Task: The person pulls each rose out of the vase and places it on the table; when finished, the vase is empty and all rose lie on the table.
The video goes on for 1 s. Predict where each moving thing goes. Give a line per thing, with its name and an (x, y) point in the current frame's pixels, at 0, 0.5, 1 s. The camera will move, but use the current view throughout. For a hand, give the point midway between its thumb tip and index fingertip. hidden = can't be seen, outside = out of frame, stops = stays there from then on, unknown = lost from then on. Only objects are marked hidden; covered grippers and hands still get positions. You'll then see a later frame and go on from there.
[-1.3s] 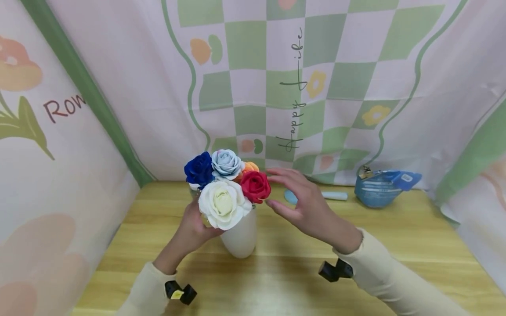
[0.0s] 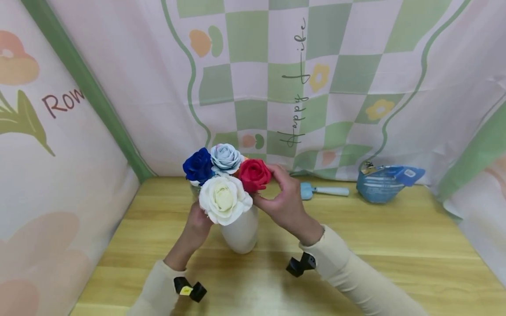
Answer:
red rose: (255, 175) (257, 167) (258, 163)

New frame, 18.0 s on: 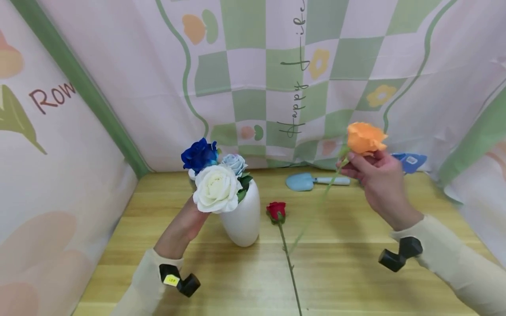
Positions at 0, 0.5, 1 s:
orange rose: (366, 139) (318, 186) (305, 204)
right hand: (361, 150) (330, 198) (318, 213)

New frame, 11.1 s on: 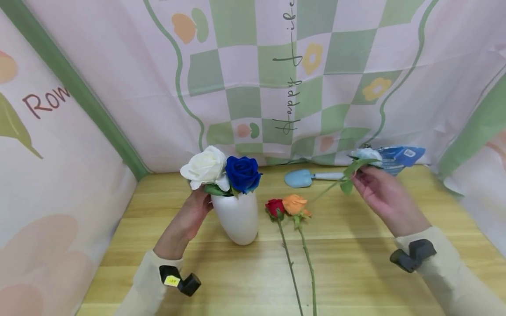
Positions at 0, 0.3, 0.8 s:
light blue rose: (367, 156) (339, 180) (327, 195)
right hand: (372, 167) (350, 189) (338, 203)

